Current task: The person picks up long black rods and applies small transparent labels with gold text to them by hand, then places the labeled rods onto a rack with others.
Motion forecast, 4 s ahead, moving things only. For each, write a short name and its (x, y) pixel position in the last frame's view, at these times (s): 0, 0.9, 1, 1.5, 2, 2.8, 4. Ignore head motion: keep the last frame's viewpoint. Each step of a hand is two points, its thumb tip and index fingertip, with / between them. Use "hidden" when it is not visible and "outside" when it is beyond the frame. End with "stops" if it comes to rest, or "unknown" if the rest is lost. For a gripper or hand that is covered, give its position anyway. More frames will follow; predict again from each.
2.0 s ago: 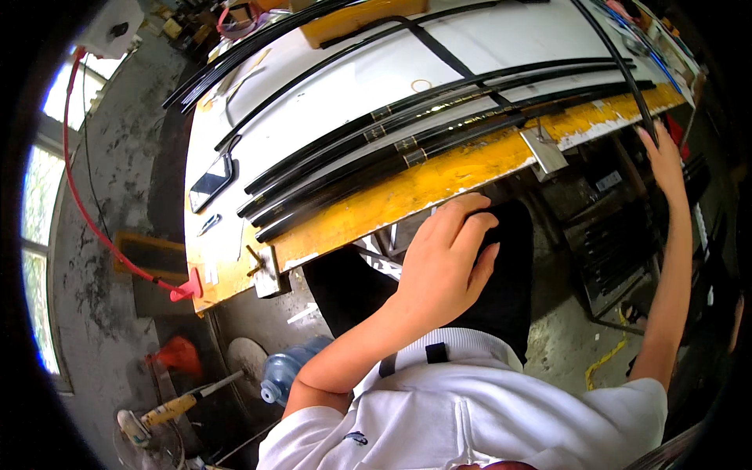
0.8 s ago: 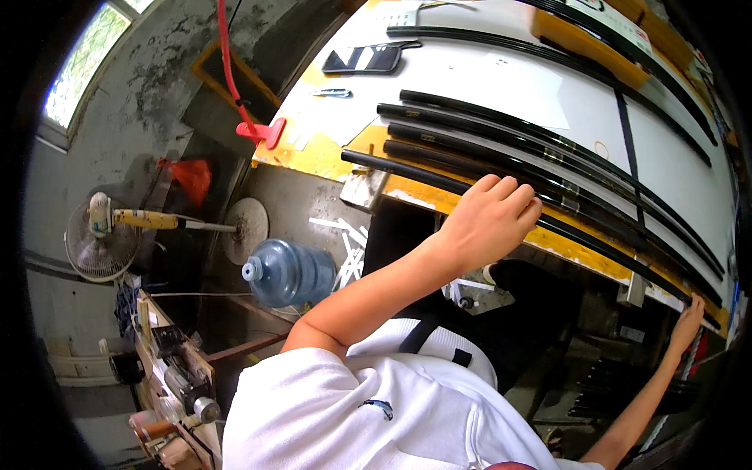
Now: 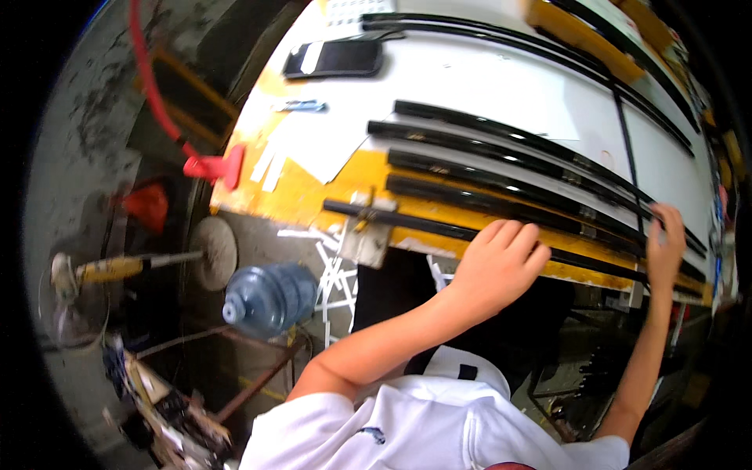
transparent label with gold text: hidden (553, 107) (553, 107) (553, 107) (553, 107) (556, 103) (428, 306)
left hand: (529, 264)/(538, 247) (506, 116)/(511, 102) (507, 106)/(515, 98) (492, 103)/(507, 87) (491, 106)/(508, 88) (491, 105)/(509, 89) (408, 326)/(384, 289)
right hand: (660, 224)/(660, 211) (558, 127)/(553, 103) (558, 124)/(553, 105) (540, 121)/(539, 111) (541, 123)/(542, 116) (546, 107)/(548, 109) (455, 304)/(464, 295)

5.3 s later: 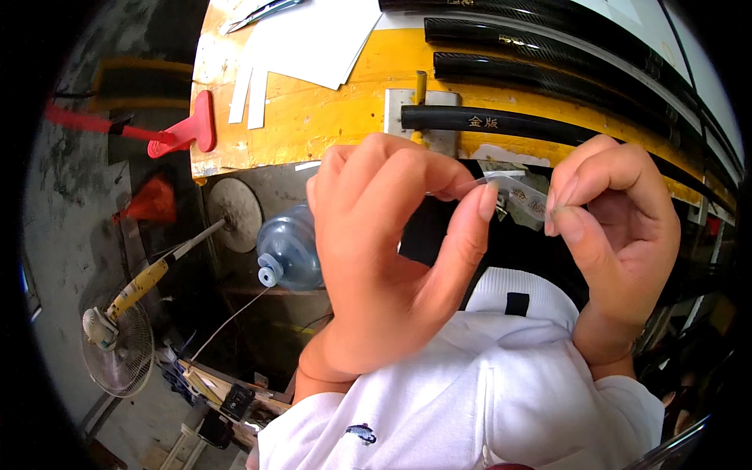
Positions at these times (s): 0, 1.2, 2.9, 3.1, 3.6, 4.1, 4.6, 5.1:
long thin black rod: (623, 154) (623, 154) (623, 154) (623, 154) (623, 154) (623, 154) (651, 158) hidden
transparent label with gold text: (521, 197) (479, 126) (479, 124) (478, 125) (479, 125) (475, 125) (466, 118) (628, 312)
left hand: (465, 198)/(445, 190) (427, 130)/(410, 141) unknown
right hand: (557, 211)/(572, 196) (513, 147)/(529, 96) (505, 145)/(523, 88) (508, 149)/(521, 94) (528, 154)/(510, 108) (514, 195)/(493, 122) (592, 164)/(595, 130) (694, 286)/(707, 286)

